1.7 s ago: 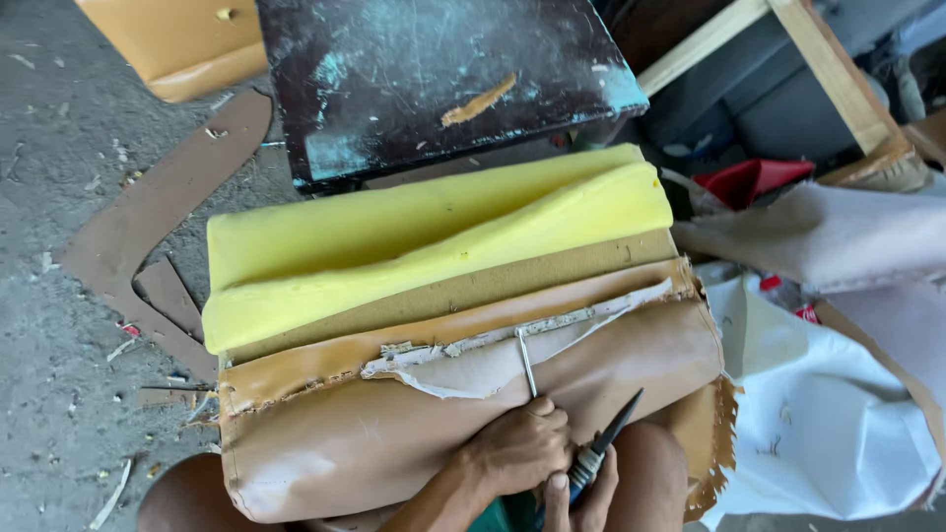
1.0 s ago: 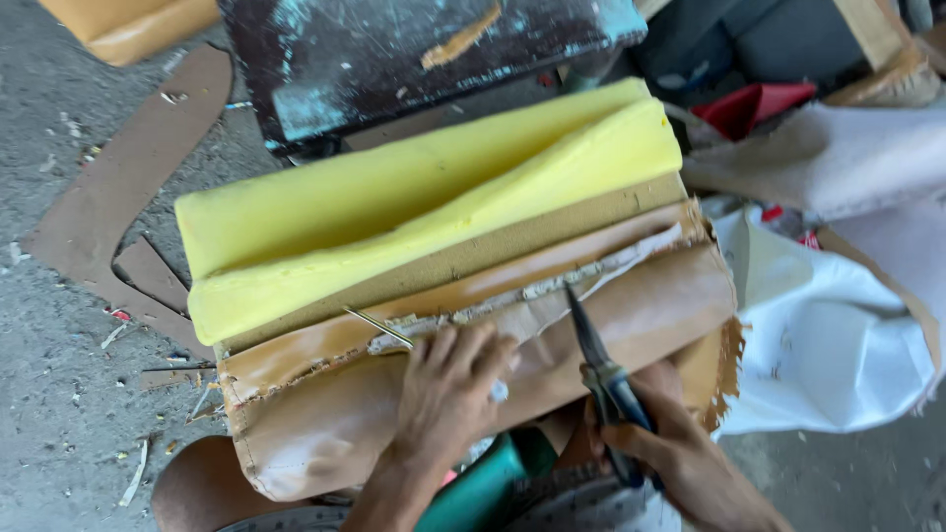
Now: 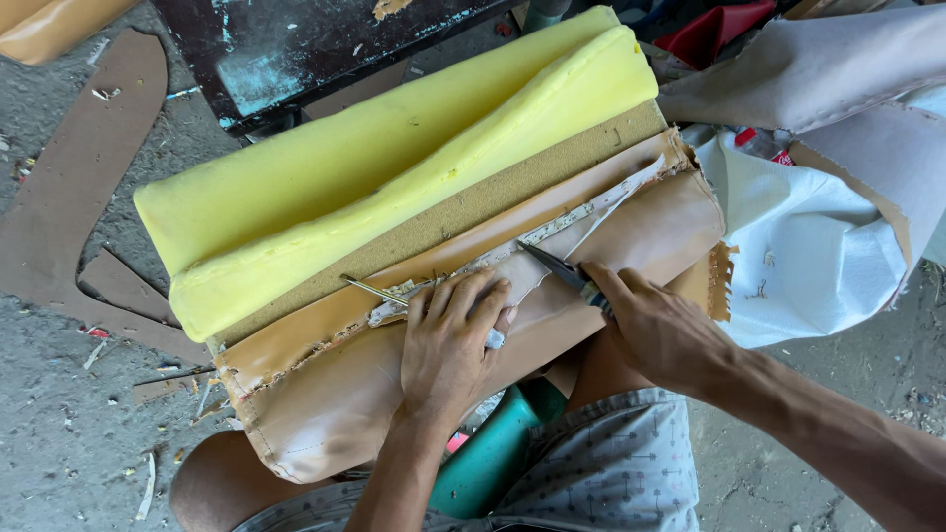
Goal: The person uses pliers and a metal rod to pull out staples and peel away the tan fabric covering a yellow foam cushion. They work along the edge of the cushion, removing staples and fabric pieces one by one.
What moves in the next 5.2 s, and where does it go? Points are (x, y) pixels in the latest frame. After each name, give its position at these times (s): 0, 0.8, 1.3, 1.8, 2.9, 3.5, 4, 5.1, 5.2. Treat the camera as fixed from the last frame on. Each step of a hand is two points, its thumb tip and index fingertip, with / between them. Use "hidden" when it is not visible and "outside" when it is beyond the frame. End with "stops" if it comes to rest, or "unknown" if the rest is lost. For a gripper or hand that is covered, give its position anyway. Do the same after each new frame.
needle-nose pliers: (588, 290) (556, 318) (572, 316) (608, 271) (588, 294) (574, 328) (571, 327) (583, 322) (590, 318)
metal rod tool with clear handle: (399, 300) (400, 290) (401, 291) (400, 295) (400, 295) (424, 300) (432, 293) stops
yellow foam cushion with tan cover: (429, 244) (429, 235) (433, 235) (427, 238) (437, 235) (447, 232) stops
left hand: (511, 312)/(504, 285) (512, 304)/(506, 276) (509, 307)/(502, 274) (510, 308)/(505, 277) (511, 310)/(505, 279) (543, 334)/(542, 280) (524, 327)/(553, 283) (513, 315)/(552, 263) (514, 317)/(546, 263)
right hand: (604, 318)/(591, 261) (562, 357)/(555, 293) (579, 366)/(565, 300) (648, 318)/(607, 249) (592, 333)/(586, 290) (599, 320)/(556, 339) (591, 408)/(612, 312) (608, 367)/(594, 307) (606, 360)/(601, 293)

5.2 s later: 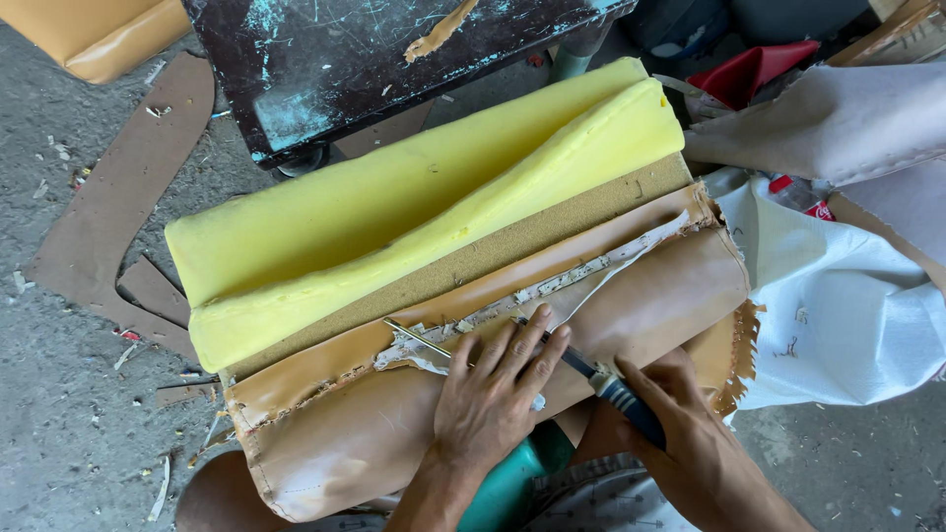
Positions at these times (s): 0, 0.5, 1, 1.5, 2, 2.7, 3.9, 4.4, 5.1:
needle-nose pliers: (605, 384) (638, 336) (625, 330) (620, 341) (591, 363) (665, 313) (610, 356) (635, 399) (713, 347)
metal rod tool with clear handle: (439, 350) (432, 348) (433, 349) (432, 345) (435, 340) (458, 330) (461, 338) (464, 340) (494, 321)
yellow foam cushion with tan cover: (455, 284) (452, 285) (447, 287) (453, 283) (457, 273) (452, 262) (455, 276) (458, 281) (451, 278)
left hand: (526, 378)/(561, 328) (529, 380)/(541, 334) (528, 375)/(540, 333) (529, 373)/(540, 331) (534, 360)/(540, 324) (560, 349)/(565, 315) (560, 363)/(568, 319) (578, 359)/(581, 314) (596, 323)/(607, 270)
right hand: (621, 431)/(618, 359) (686, 378)/(668, 311) (690, 372)/(645, 302) (636, 382)/(634, 352) (623, 399)/(581, 384) (692, 342)/(689, 351) (592, 376)/(587, 384) (635, 449)/(626, 400) (743, 386)/(715, 366)

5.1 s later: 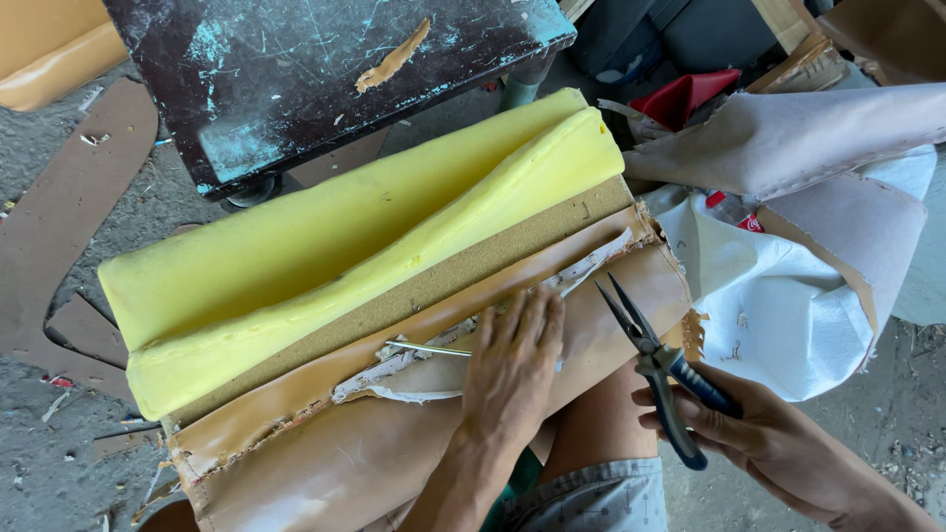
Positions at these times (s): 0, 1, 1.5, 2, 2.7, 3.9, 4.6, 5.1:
needle-nose pliers: (656, 364) (596, 335) (578, 377) (566, 375) (570, 385) (550, 384) (616, 390) (602, 350)
metal rod tool with clear handle: (448, 352) (400, 376) (409, 384) (409, 379) (411, 400) (408, 395) (405, 405) (407, 403)
yellow foam cushion with tan cover: (402, 310) (397, 309) (401, 314) (393, 318) (402, 353) (407, 329) (407, 335) (402, 341)
left hand: (547, 347)/(554, 295) (516, 388)/(511, 350) (521, 389)/(516, 360) (515, 388)/(513, 366) (521, 404)/(518, 385) (526, 403)/(516, 383) (521, 404)/(516, 366) (520, 403)/(514, 369)
right hand: (685, 401)/(660, 382) (625, 367)/(633, 377) (584, 412)/(596, 420) (570, 405)/(570, 379) (569, 422)/(576, 427) (541, 419)/(542, 412) (651, 431)/(644, 370) (649, 383)/(637, 328)

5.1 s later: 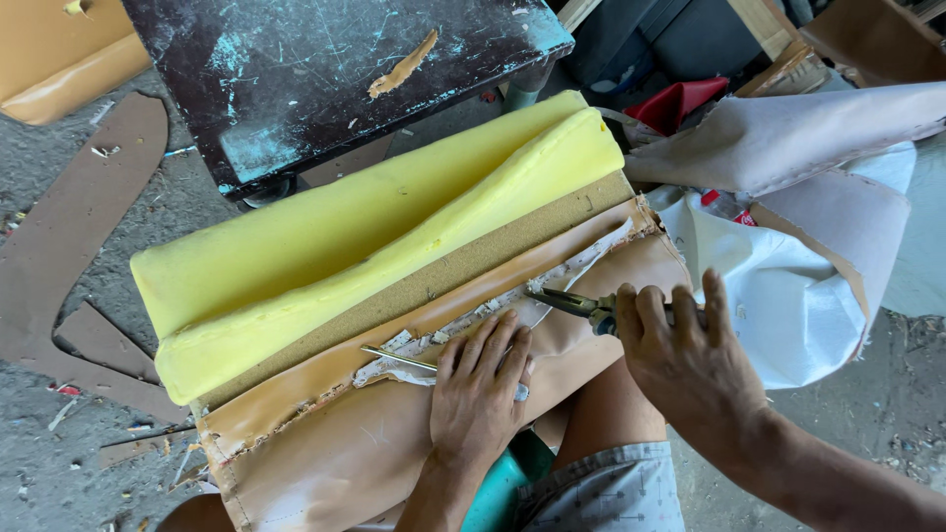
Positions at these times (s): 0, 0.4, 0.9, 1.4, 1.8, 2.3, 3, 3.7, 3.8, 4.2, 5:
needle-nose pliers: (603, 312) (588, 348) (525, 398) (556, 442) (635, 322) (619, 297) (622, 306) (615, 312) (616, 317) (600, 348) (583, 361)
metal rod tool with clear handle: (423, 365) (422, 364) (405, 373) (381, 372) (250, 424) (413, 369) (412, 370) (411, 372) (412, 370) (413, 370) (428, 363)
yellow foam cushion with tan cover: (417, 307) (417, 305) (434, 300) (435, 298) (435, 299) (420, 300) (421, 297) (419, 294) (420, 292) (420, 291) (438, 286)
left hand: (528, 363)/(522, 332) (531, 365)/(523, 334) (507, 379)/(515, 336) (495, 414)/(478, 394) (389, 390)/(384, 349) (527, 365)/(525, 322) (527, 369)/(523, 325) (525, 367)/(521, 325) (526, 367)/(521, 324) (524, 365)/(521, 323) (532, 355)/(529, 312)
right hand: (647, 340)/(634, 289) (593, 370)/(598, 390) (544, 421)/(509, 429) (581, 475)/(554, 420) (680, 360)/(657, 302) (675, 319)/(640, 264) (680, 335)/(644, 271) (655, 339)/(642, 295) (635, 344)/(650, 339) (618, 365)/(607, 380) (588, 389)/(553, 373)

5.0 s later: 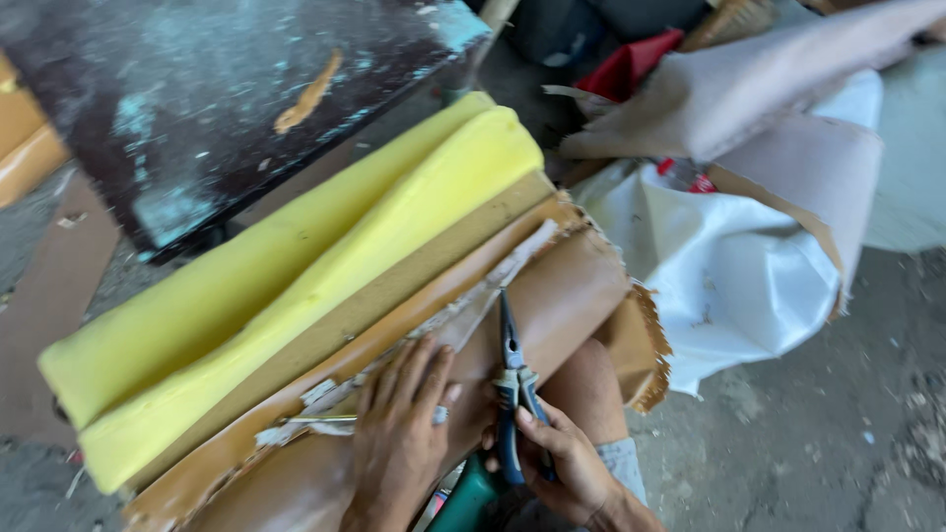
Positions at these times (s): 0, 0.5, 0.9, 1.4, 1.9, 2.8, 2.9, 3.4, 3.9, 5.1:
needle-nose pliers: (514, 384) (544, 359) (567, 340) (593, 318) (581, 343) (592, 344) (595, 348) (600, 380) (559, 416) (566, 386)
metal rod tool with clear handle: (337, 420) (371, 413) (396, 408) (426, 402) (429, 401) (428, 402) (427, 401) (450, 406) (413, 404) (424, 418)
yellow foam cushion with tan cover: (340, 337) (544, 243) (484, 289) (396, 354) (380, 351) (374, 356) (374, 356) (381, 350) (386, 349) (381, 343)
left hand: (453, 390)/(443, 346) (541, 309)/(543, 277) unknown

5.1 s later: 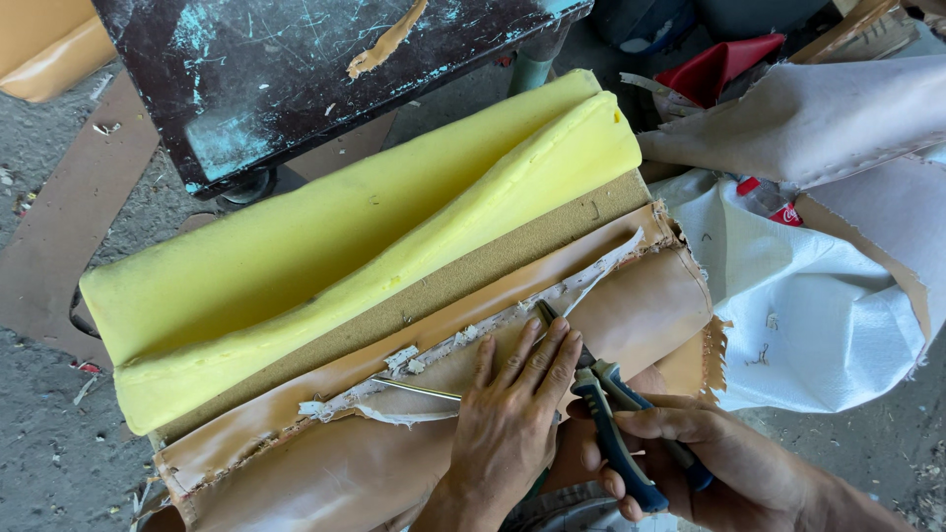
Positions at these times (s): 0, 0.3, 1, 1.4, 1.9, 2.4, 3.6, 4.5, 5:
needle-nose pliers: (597, 387) (597, 383) (600, 377) (613, 392) (532, 445) (527, 407) (520, 416) (582, 434) (580, 431)
metal rod tool with clear handle: (436, 392) (436, 394) (441, 394) (403, 421) (277, 483) (287, 404) (247, 472) (275, 374) (265, 395)
yellow foam cushion with tan cover: (402, 304) (401, 306) (391, 315) (401, 314) (424, 307) (420, 309) (402, 307) (421, 310) (427, 308)
left hand: (558, 395)/(573, 335) (556, 397)/(574, 341) (558, 408)/(572, 353) (520, 427)/(535, 378) (398, 458)/(400, 401) (403, 423)/(413, 361) (372, 440)/(361, 387) (386, 343)/(387, 331) (376, 373)/(392, 354)
right hand: (624, 405)/(582, 420) (623, 401)/(601, 425) (609, 413)/(610, 380) (613, 436)/(622, 411) (548, 498)/(529, 449) (552, 450)/(537, 434) (526, 469)/(525, 445) (584, 491)/(579, 450) (573, 479)/(573, 438)

